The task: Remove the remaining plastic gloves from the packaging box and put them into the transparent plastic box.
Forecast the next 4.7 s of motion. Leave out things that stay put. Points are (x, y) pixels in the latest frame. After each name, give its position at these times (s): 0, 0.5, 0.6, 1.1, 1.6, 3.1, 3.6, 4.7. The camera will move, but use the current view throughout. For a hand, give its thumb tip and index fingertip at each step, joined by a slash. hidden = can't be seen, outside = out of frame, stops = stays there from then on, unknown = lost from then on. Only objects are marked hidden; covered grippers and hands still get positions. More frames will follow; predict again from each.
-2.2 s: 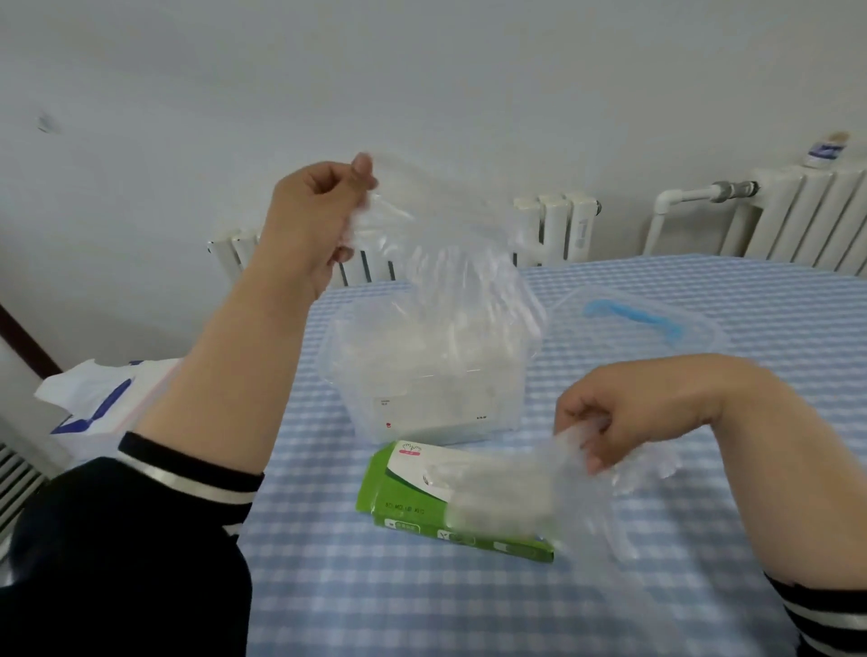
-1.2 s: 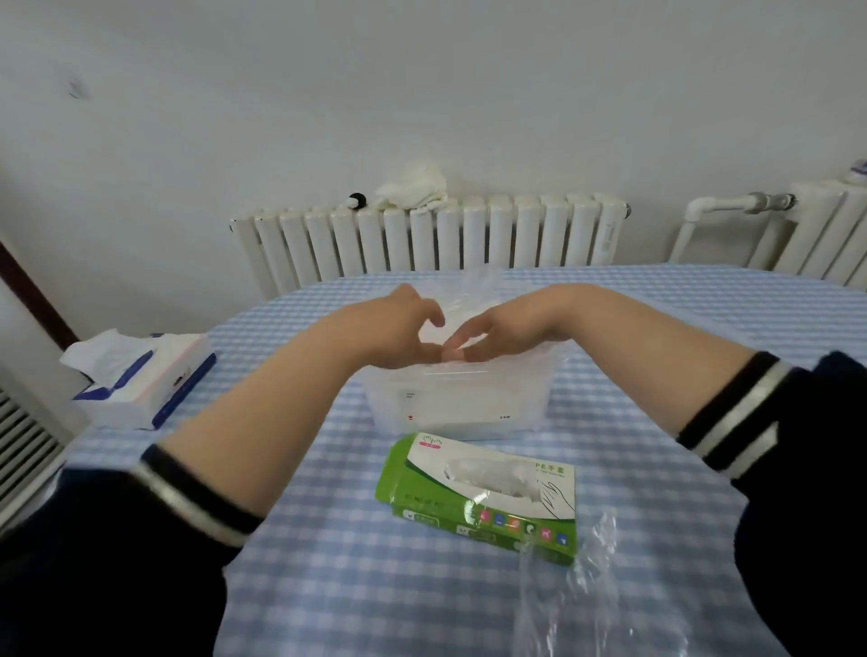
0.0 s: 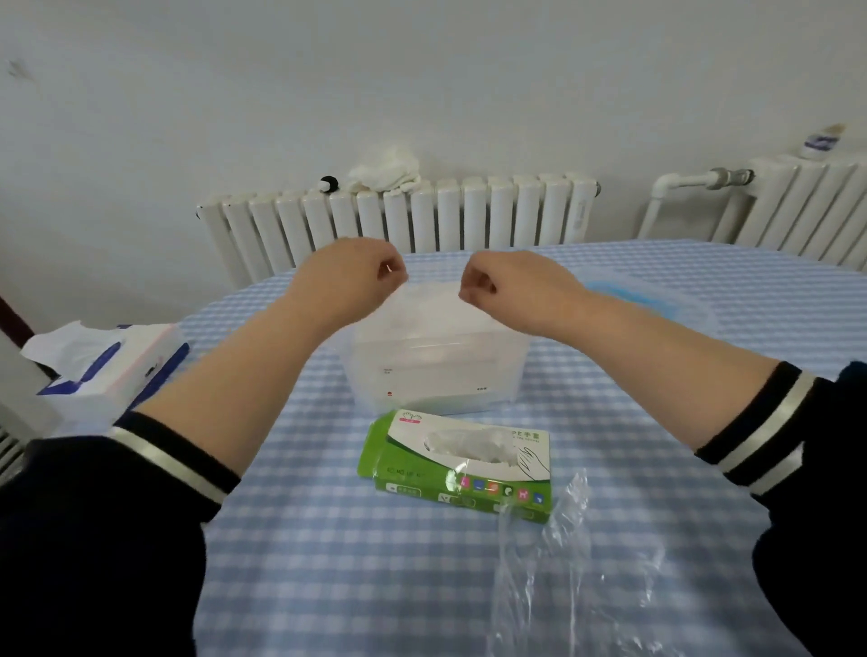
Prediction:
clear plastic glove: (558, 576) (590, 625) (562, 621) (469, 367) (419, 298) hidden hidden hidden
clear plastic glove: hidden hidden hidden hidden hidden (446, 446) (461, 363) (444, 291)
left hand: (403, 270)/(400, 273) (424, 291)/(431, 297) (421, 284)/(428, 298) (437, 311)/(447, 313) (381, 259)/(385, 246) (474, 482)/(448, 398) (474, 484)/(447, 412) (392, 246)/(385, 241)
right hand: (459, 292)/(465, 294) (524, 591)/(496, 573) (514, 551)/(512, 542) (481, 344)/(500, 335) (435, 303)/(429, 287) (444, 435)/(455, 439) (501, 295)/(503, 335) (492, 284)/(518, 294)

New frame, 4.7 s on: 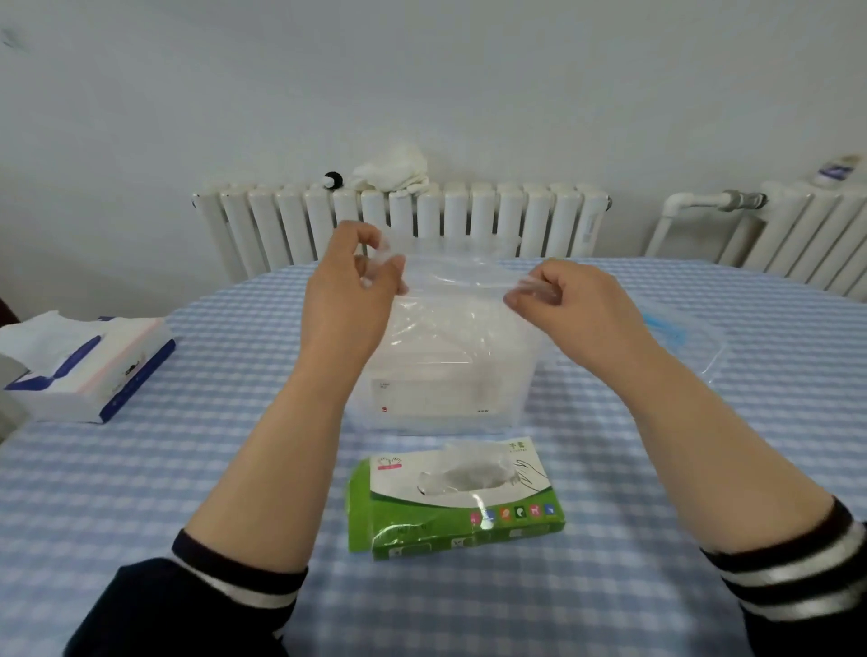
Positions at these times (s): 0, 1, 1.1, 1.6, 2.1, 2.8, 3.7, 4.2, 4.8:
clear plastic glove: (454, 305) (423, 318) (423, 318) (423, 318) (423, 318) hidden hidden hidden hidden
clear plastic glove: hidden hidden hidden (443, 470) (473, 412) (531, 375) (427, 306) (431, 318) (431, 318)
left hand: (399, 250)/(392, 245) (392, 299)/(380, 276) (394, 286)/(379, 274) (479, 498)/(465, 429) (476, 522)/(456, 435) (485, 373)/(477, 343) (394, 291)/(391, 280) (390, 312)/(390, 297) (440, 372)/(446, 362)
right hand: (504, 297)/(532, 310) (448, 294)/(453, 304) (452, 309)/(461, 320) (443, 461)/(457, 460) (493, 329)/(499, 342) (527, 293)/(543, 260) (458, 298)/(444, 300) (452, 328)/(461, 330) (448, 395)/(456, 401)

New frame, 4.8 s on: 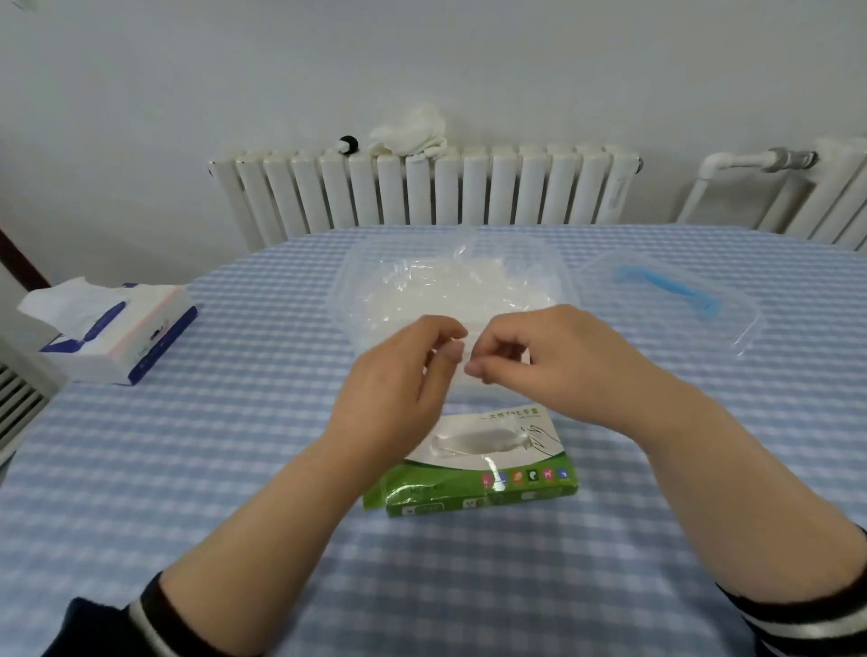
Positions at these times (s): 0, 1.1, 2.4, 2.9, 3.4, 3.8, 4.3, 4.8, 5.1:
clear plastic glove: (480, 439) (503, 357) (451, 271) (446, 278) (446, 278) (446, 278) hidden hidden hidden
clear plastic glove: hidden hidden hidden hidden (463, 437) (463, 432) (503, 377) (541, 377) (528, 333)
left hand: (456, 337)/(462, 328) (502, 453)/(470, 367) (392, 251)/(398, 245) (417, 266)/(420, 276) (456, 383)/(465, 369) (495, 478)/(479, 385) (508, 449)/(465, 343) (561, 454)/(525, 336) (517, 280)/(514, 298)
right hand: (464, 360)/(472, 367) (532, 261)/(544, 309) (431, 292)/(449, 330) (445, 275)/(448, 288) (453, 447)/(454, 416) (458, 406)/(476, 423) (530, 281)/(552, 340) (551, 262)/(571, 325) (561, 253)/(584, 331)

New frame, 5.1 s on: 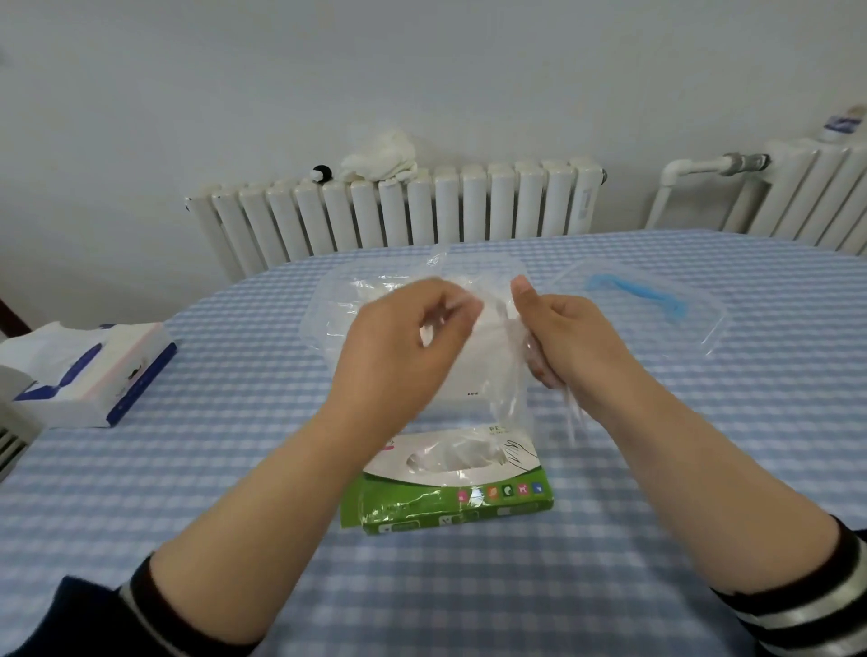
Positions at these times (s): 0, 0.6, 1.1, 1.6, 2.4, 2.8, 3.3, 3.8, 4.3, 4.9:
clear plastic glove: (490, 350) (415, 296) (410, 299) (431, 304) hidden hidden hidden hidden hidden hidden
clear plastic glove: hidden hidden hidden (451, 457) (457, 416) (478, 393) (502, 365) (450, 255) (408, 301) (416, 307)
left hand: (474, 300)/(473, 316) (377, 276)/(374, 264) (383, 304)/(377, 256) (375, 331)/(393, 313) (469, 487)/(440, 403) (455, 436)/(438, 400) (546, 383)/(478, 289) (411, 238)/(408, 226) (362, 289)/(368, 255) (369, 287)/(375, 289)
right hand: (518, 270)/(543, 343) (431, 307)/(413, 309) (422, 310)/(447, 319) (426, 419)/(429, 411) (468, 329)/(476, 373) (525, 276)/(521, 338) (563, 246)/(527, 288) (429, 337)/(429, 264) (409, 325)/(418, 329) (457, 262)/(454, 272)

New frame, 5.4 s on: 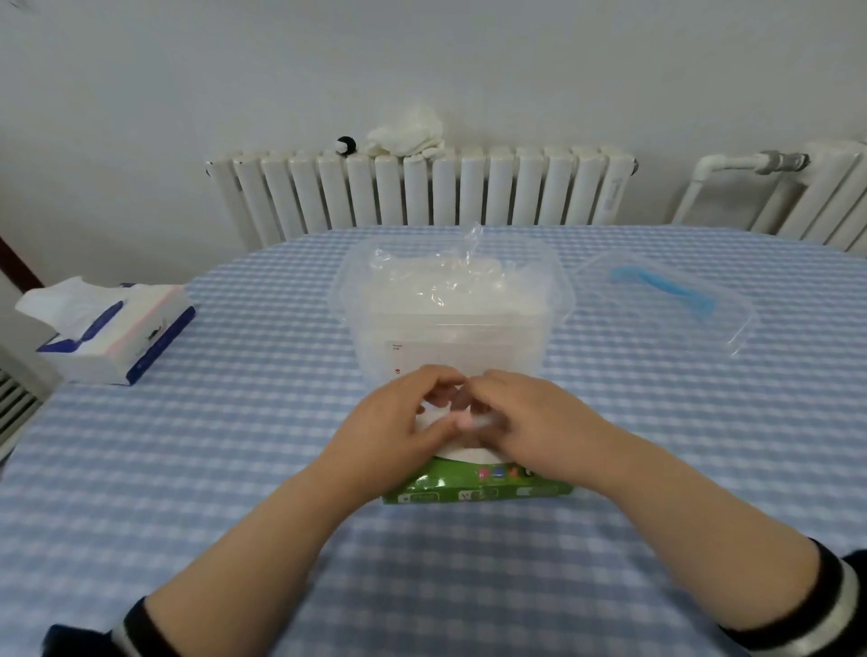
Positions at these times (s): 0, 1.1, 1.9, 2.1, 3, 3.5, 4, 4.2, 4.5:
clear plastic glove: (461, 423) (524, 381) (474, 230) (437, 251) (443, 270) (443, 270) hidden hidden hidden
clear plastic glove: hidden hidden hidden hidden hidden (462, 435) (471, 423) (485, 391) (514, 351)
left hand: (481, 421)/(473, 384) (518, 376)/(489, 299) (423, 199)/(423, 205) (394, 221)/(389, 225) (338, 243)/(374, 211) (415, 357)/(439, 346) (504, 470)/(472, 368) (503, 474)/(465, 373) (503, 429)/(458, 349)
right hand: (458, 426)/(451, 404) (532, 288)/(552, 345) (463, 299)/(452, 291) (425, 279)/(435, 306) (467, 267)/(471, 263) (461, 410)/(460, 392) (462, 398)/(469, 409) (486, 337)/(491, 351) (539, 279)/(550, 327)

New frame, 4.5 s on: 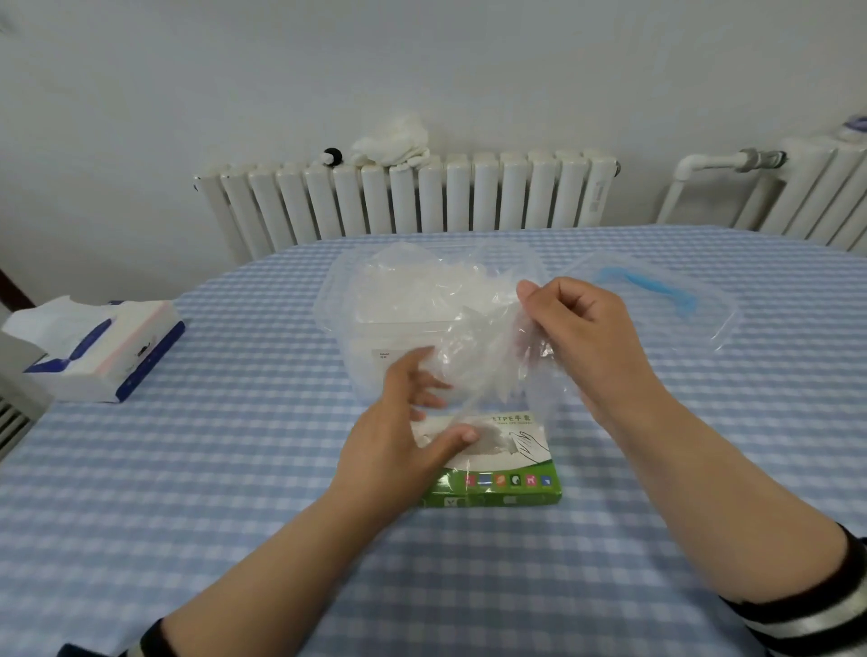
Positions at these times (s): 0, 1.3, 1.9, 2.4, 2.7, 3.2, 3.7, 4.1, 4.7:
green and white glove packaging box: (474, 461) (474, 461) (474, 461) (474, 461) (474, 461) (465, 462) (471, 464) (448, 448) (448, 448)
clear plastic glove: (494, 355) (422, 278) (428, 308) (431, 295) (431, 295) hidden hidden hidden hidden
clear plastic glove: hidden hidden hidden hidden (447, 436) (453, 429) (474, 381) (487, 373) (424, 261)
left hand: (487, 432)/(442, 354) (400, 271)/(392, 230) (387, 318)/(383, 323) (346, 266)/(354, 274) (428, 342)/(431, 329) (480, 465)/(461, 383) (481, 461)/(451, 390) (501, 359)/(475, 297) (429, 240)/(409, 212)
right hand: (516, 283)/(530, 330) (412, 306)/(423, 285) (435, 341)/(433, 320) (462, 252)/(465, 259) (447, 434)/(440, 413) (440, 399)/(451, 404) (491, 287)/(517, 333) (488, 295)/(523, 343) (432, 308)/(425, 276)

